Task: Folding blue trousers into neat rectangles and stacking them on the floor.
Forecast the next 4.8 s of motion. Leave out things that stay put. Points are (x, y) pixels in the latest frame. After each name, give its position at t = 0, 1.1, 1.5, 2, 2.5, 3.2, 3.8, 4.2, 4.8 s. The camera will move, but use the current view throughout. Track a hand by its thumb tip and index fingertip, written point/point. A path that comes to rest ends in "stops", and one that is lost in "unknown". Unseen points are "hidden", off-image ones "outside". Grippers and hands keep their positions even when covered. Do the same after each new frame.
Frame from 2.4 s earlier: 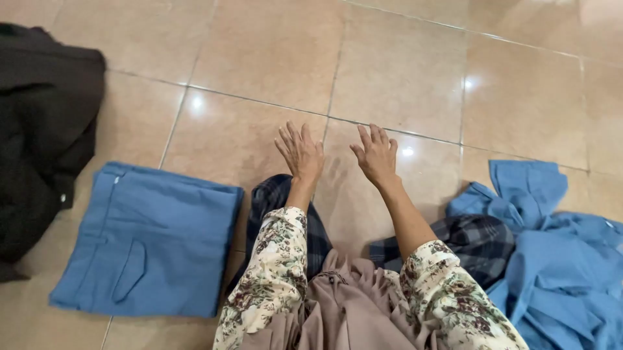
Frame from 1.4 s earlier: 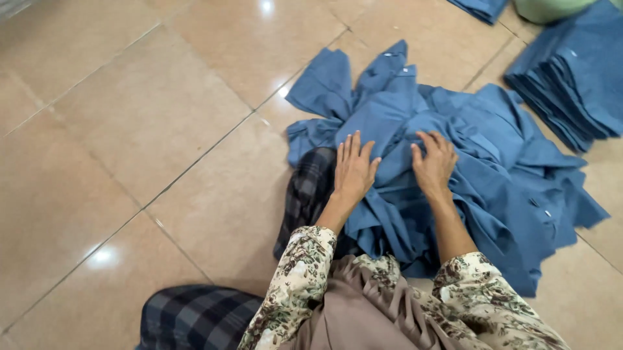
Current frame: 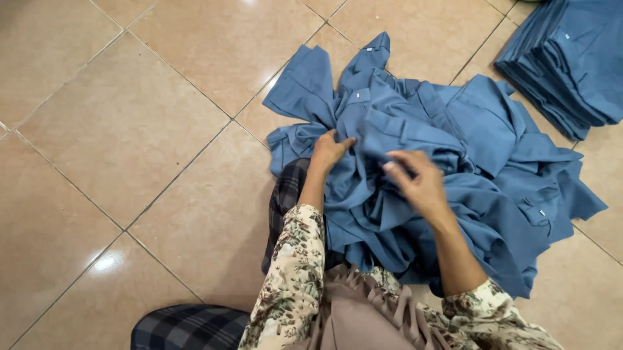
blue trousers: (389, 156) (256, 176) (296, 182) (289, 198) (265, 192) (291, 197) (214, 191) (218, 206) (208, 210)
left hand: (353, 140)/(335, 133) (136, 167)/(117, 142) (204, 219)/(193, 219) (205, 216)/(213, 218) (159, 225)/(170, 206) (187, 220)/(196, 226) (51, 239)/(74, 246) (100, 319)/(124, 317) (136, 236)/(151, 228)
right hand: (388, 168)/(388, 156) (186, 73)/(176, 68) (211, 201)/(207, 178) (220, 179)/(225, 175) (180, 218)/(167, 212) (249, 257)/(234, 248) (227, 223)/(201, 216) (200, 235)/(185, 243) (190, 250)/(161, 247)

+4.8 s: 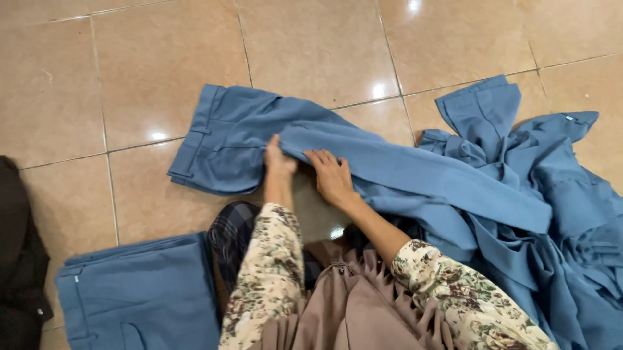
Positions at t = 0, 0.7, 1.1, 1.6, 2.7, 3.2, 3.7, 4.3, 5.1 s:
blue trousers: (346, 151) (267, 135) (269, 142) (252, 119) (244, 107) (266, 130) (263, 123) (265, 132) (266, 140)
left hand: (273, 133)/(281, 135) (206, 179)/(207, 193) (256, 196)/(238, 169) (222, 175)/(220, 159) (200, 164)/(207, 152) (247, 175)/(248, 173) (227, 131)/(236, 142) (221, 163)/(221, 165) (294, 162)/(287, 157)
right hand: (323, 171)/(306, 153) (335, 172)/(316, 165) (363, 178)/(358, 161) (368, 108)/(365, 107) (363, 83)/(361, 86) (397, 122)/(388, 122) (352, 92)/(368, 86) (380, 114)/(393, 86) (336, 143)/(323, 125)

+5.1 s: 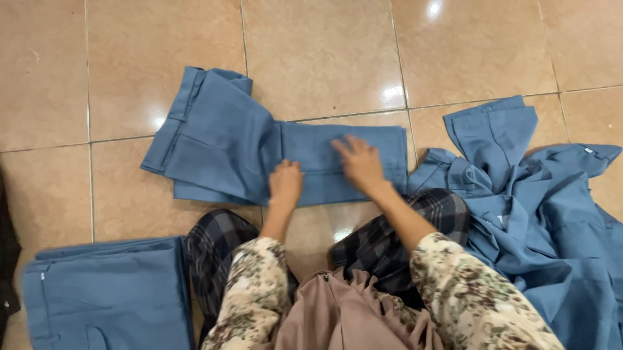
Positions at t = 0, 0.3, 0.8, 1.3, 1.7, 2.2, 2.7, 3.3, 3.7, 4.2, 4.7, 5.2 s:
blue trousers: (275, 151) (274, 149) (275, 151) (338, 146) (340, 145) (335, 150) (303, 149) (284, 146) (289, 147) (332, 140) (311, 148) (304, 144)
left hand: (302, 175)/(295, 169) (303, 166)/(294, 150) (285, 177)/(276, 162) (375, 179)/(375, 156) (353, 190)/(361, 172) (302, 185)/(301, 182) (325, 187)/(323, 185) (297, 165)/(289, 156) (293, 168)/(287, 148) (369, 188)/(369, 164) (295, 177)/(296, 168) (260, 166)/(258, 175)
right hand: (345, 160)/(334, 141) (383, 159)/(384, 140) (387, 153)/(402, 149) (522, 114)/(513, 106) (520, 102)/(510, 93) (508, 111)/(502, 99) (405, 115)/(414, 109) (381, 146)/(399, 131) (396, 141)/(402, 136) (401, 117)/(410, 99) (293, 133)/(298, 123) (314, 175)/(322, 154)

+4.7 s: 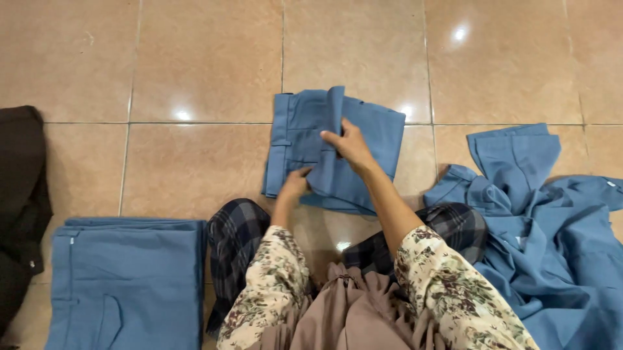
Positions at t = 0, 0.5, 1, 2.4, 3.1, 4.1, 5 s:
blue trousers: (336, 151) (331, 146) (331, 148) (329, 145) (327, 161) (341, 160) (149, 191)
left hand: (315, 177)/(317, 169) (283, 162)/(279, 171) (285, 177)/(268, 179) (291, 154)/(271, 154) (329, 187)/(322, 167) (305, 172)/(292, 171) (84, 264)/(92, 274)
right hand: (323, 134)/(329, 125) (336, 178)/(346, 159) (333, 212)/(343, 173) (377, 179)/(380, 175) (343, 180)/(352, 160) (369, 175)/(379, 170) (132, 180)/(129, 166)

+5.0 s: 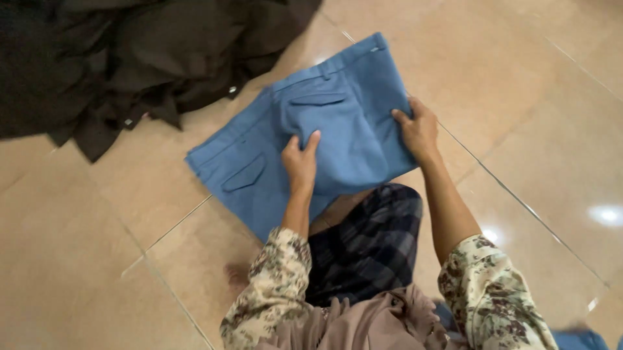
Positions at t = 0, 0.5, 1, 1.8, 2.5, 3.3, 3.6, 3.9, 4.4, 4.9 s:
blue trousers: (346, 122) (243, 172) (246, 172) (510, 212) stops
left hand: (318, 135)/(308, 144) (248, 214)/(228, 223) (242, 217)/(214, 223) (346, 141)/(331, 116) (449, 173)/(448, 147) (584, 310)/(601, 290) outside outside outside outside
right hand: (394, 113)/(399, 102) (304, 158)/(310, 143) (318, 169)/(324, 156) (364, 147)/(375, 121) (475, 187)/(495, 173) (594, 315)/(622, 320) outside outside outside outside

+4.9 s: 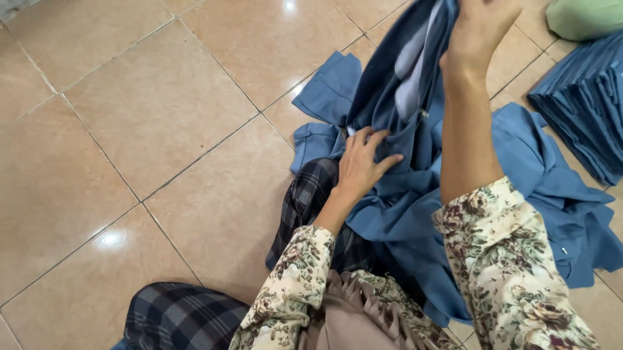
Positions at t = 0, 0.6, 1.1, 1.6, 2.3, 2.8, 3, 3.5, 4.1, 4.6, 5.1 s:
blue trousers: (404, 146) (342, 155) (347, 153) (338, 157) (346, 157) (279, 155) (270, 162) (199, 186) (161, 224) (178, 218) (159, 231)
left hand: (401, 156)/(386, 131) (251, 142)/(237, 126) (272, 184)/(269, 195) (232, 168)/(212, 172) (262, 175)/(251, 178) (158, 164)/(139, 163) (155, 197)/(135, 202) (77, 275)/(52, 293) (74, 319)/(122, 304) (104, 264)/(115, 267) (66, 304)/(101, 319)
right hand: (444, 6)/(442, 4) (272, 51)/(273, 32) (311, 132)/(315, 123) (292, 177)/(276, 171) (310, 194)/(315, 182) (307, 178)/(302, 175) (290, 174)/(288, 177) (207, 184)/(206, 189) (138, 242)/(137, 245) (229, 227)/(226, 224) (229, 207)/(219, 206)

